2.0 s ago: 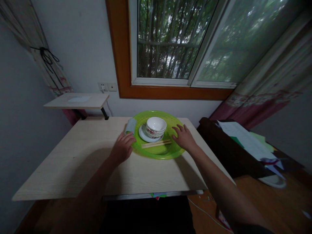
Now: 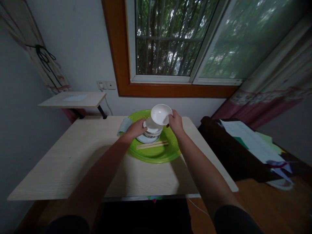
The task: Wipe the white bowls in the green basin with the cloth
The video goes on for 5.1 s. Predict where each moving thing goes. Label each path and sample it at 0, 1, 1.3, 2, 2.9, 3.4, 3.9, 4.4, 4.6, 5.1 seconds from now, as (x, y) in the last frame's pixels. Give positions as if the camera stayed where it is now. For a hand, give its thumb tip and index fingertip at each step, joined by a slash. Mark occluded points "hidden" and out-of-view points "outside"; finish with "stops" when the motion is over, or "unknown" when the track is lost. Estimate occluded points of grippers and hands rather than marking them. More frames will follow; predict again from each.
white bowl: (161, 114) (170, 126) (166, 129) (165, 126) (165, 127) (165, 127) (164, 126) (163, 126) (163, 127) (165, 131)
white bowl: (153, 127) (151, 128) (150, 128) (149, 126) (144, 137) (145, 142) (145, 142) (146, 141) (146, 141) (146, 143)
left hand: (146, 127)/(147, 121) (142, 128)/(143, 124) (141, 129)/(141, 124) (139, 122)/(140, 119) (141, 131)/(142, 130) (141, 135)/(143, 134) (141, 134)/(143, 133) unknown
right hand: (170, 116)/(168, 111) (180, 122)/(178, 120) (173, 123)/(172, 122) (172, 121)/(171, 119) (172, 122)/(171, 118) (173, 122)/(171, 118) (173, 123)/(171, 116) (172, 125)/(170, 119) (171, 127)/(170, 123) (167, 132)/(166, 132)

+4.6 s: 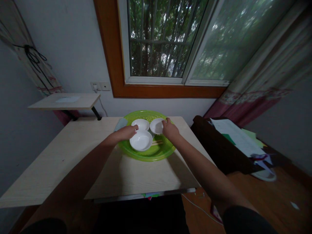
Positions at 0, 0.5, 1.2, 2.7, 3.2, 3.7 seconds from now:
green plastic basin: (146, 135) (146, 135) (146, 135) (146, 135) (147, 136) (131, 138)
white bowl: (157, 127) (159, 130) (161, 134) stops
left hand: (136, 133)/(138, 132) (136, 135)/(137, 136) (137, 135)/(139, 134) (134, 115)/(131, 106) unknown
right hand: (165, 127)/(164, 123) (161, 131)/(160, 131) (158, 150)/(155, 153) (165, 127)/(162, 125) (176, 130)/(177, 125) (172, 141)/(169, 137)

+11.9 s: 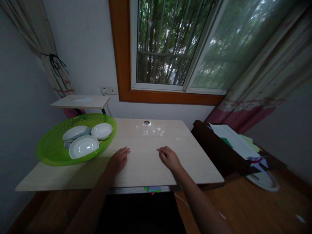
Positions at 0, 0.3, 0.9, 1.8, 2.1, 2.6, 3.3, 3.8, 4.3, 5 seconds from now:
left hand: (126, 156)/(131, 152) (125, 156)/(131, 153) (125, 156)/(131, 153) (137, 158)/(140, 145) (137, 159)/(141, 146) (139, 160)/(141, 145) stops
right hand: (162, 153)/(157, 151) (162, 153)/(158, 151) (161, 154)/(157, 151) (153, 159)/(149, 148) (150, 160)/(147, 147) (145, 162)/(143, 145) stops

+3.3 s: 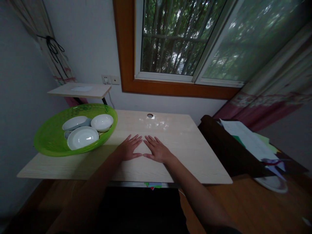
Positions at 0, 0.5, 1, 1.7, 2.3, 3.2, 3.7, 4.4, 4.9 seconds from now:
green plastic basin: (77, 130) (77, 130) (77, 130) (77, 130) (77, 130) (106, 126) (135, 124) stops
left hand: (141, 155)/(143, 141) (141, 155)/(143, 141) (141, 155)/(143, 141) (141, 155)/(143, 141) (135, 141)/(141, 137) (132, 139)/(142, 125) (156, 142)/(169, 132) (109, 118)/(107, 113) unknown

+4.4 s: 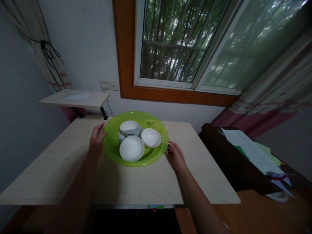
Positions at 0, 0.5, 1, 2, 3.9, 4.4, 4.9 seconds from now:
gray-blue cloth: (132, 132) (132, 132) (132, 132) (143, 117) (161, 126) (158, 123) (160, 136)
right hand: (171, 145)/(168, 142) (171, 145)/(168, 142) (167, 135)/(164, 133) (147, 118)/(144, 111) (163, 129)/(161, 127) (160, 125)/(159, 126) (163, 139)/(162, 139)

